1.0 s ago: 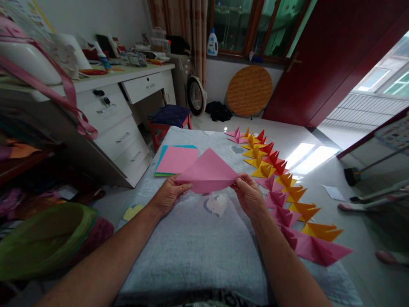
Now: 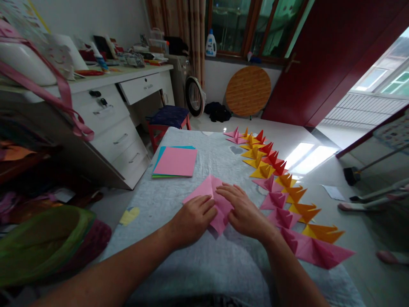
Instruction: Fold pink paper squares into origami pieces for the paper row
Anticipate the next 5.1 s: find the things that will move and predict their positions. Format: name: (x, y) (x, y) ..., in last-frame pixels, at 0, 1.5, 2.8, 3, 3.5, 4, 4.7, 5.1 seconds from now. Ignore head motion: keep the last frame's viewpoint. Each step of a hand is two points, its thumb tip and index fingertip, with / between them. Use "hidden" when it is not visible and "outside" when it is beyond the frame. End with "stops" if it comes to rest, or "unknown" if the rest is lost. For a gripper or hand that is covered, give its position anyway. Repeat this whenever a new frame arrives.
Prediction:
left hand: (213, 215)/(216, 215) (200, 196)/(207, 193) (214, 210)/(215, 197) (215, 210)/(214, 196) (215, 208)/(215, 195) (216, 209)/(214, 195) (219, 218)/(216, 197) (218, 217)/(216, 194)
right hand: (233, 214)/(214, 194) (225, 198)/(223, 199) (226, 198)/(222, 198) (227, 197)/(222, 198) (227, 198)/(222, 197) (227, 197)/(222, 197) (226, 197)/(220, 198) (216, 205)/(209, 198)

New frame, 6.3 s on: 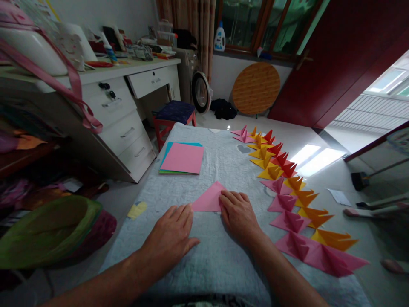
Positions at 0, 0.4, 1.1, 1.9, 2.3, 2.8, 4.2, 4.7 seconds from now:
pink origami paper sheet: (212, 200) (211, 201) (214, 198) (217, 200) (217, 200) (217, 200) (226, 186) (222, 189)
left hand: (197, 239)/(194, 216) (192, 217)/(192, 211) (204, 238)/(209, 214) (201, 233)/(204, 216) (191, 231)/(191, 217) (196, 214)/(197, 198) (206, 195)/(209, 199) (206, 201)/(217, 196)
right hand: (222, 205)/(217, 202) (220, 207)/(216, 201) (211, 236)/(207, 210) (239, 230)/(241, 209) (242, 228)/(247, 210) (240, 222)/(244, 200) (242, 197)/(240, 191) (239, 204)/(227, 197)

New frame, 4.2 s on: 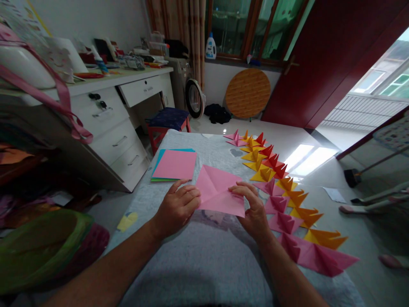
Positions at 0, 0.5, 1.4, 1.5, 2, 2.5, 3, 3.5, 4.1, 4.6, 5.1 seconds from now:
pink origami paper sheet: (217, 191) (214, 194) (213, 191) (213, 191) (213, 197) (215, 197) (213, 199) (212, 204) stops
left hand: (197, 202)/(201, 205) (199, 208)/(209, 202) (198, 206)/(207, 199) (198, 206)/(208, 199) (198, 212)/(201, 213) (207, 214)/(210, 211) (204, 208)/(201, 213) (199, 202)/(198, 183) (195, 202)/(198, 196) (196, 202)/(198, 200) (194, 207)/(196, 208)
right hand: (233, 201)/(231, 195) (232, 208)/(220, 201) (226, 206)/(218, 202) (226, 206)/(218, 202) (232, 207)/(222, 204) (240, 206)/(230, 202) (231, 206)/(230, 209) (230, 205)/(231, 187) (231, 204)/(231, 190) (230, 204)/(231, 193) (230, 204)/(231, 194)

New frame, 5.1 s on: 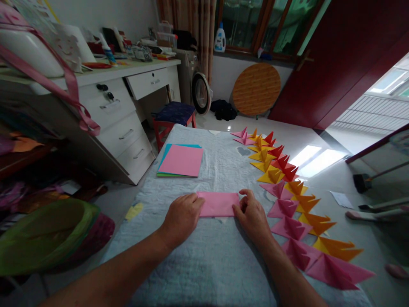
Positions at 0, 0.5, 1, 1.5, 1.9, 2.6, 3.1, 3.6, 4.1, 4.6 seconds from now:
left hand: (199, 206)/(202, 207) (197, 203)/(200, 203) (195, 205)/(200, 201) (196, 204)/(200, 199) (204, 210)/(207, 209) (219, 238)/(220, 211) (220, 246)/(223, 214) (218, 245)/(224, 213) (219, 245)/(224, 213) (220, 233)/(217, 204)

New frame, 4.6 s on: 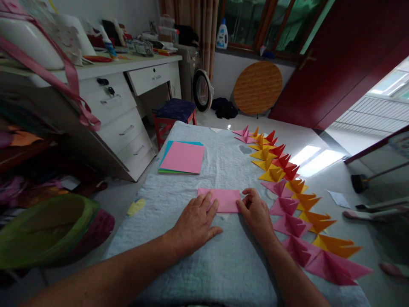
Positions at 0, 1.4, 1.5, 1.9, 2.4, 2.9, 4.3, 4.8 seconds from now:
left hand: (221, 230)/(218, 201) (207, 216)/(217, 208) (207, 215)/(217, 207) (205, 214)/(216, 205) (204, 213)/(216, 202) (218, 230)/(222, 206) (208, 238)/(206, 212) (202, 238)/(199, 215)
right hand: (240, 201)/(242, 196) (240, 201)/(241, 195) (240, 201)/(241, 195) (240, 202)/(241, 195) (240, 202)/(241, 196) (239, 201)/(239, 198) (212, 234)/(205, 210) (226, 233)/(224, 212)

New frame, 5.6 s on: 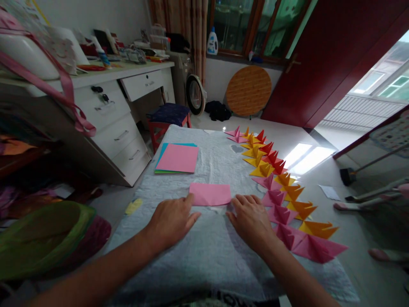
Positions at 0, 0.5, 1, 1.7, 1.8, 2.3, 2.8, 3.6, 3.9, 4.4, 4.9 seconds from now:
pink origami paper sheet: (210, 194) (208, 196) (215, 200) (212, 178) (212, 181) (213, 185) (213, 186) (212, 196) stops
left hand: (195, 215)/(191, 209) (200, 196)/(202, 173) (209, 199)/(216, 183) (200, 190)/(206, 190) (203, 195)/(206, 196) (211, 206)/(214, 199) (205, 195)/(203, 199) (197, 196)/(199, 198) (199, 194)/(201, 195) (197, 194)/(202, 195) (204, 195)/(201, 185)
right hand: (230, 214)/(232, 211) (215, 199)/(215, 181) (219, 192)/(216, 190) (232, 191)/(228, 187) (229, 193)/(223, 188) (225, 202)/(216, 194) (224, 194)/(220, 199) (226, 192)/(225, 185) stops

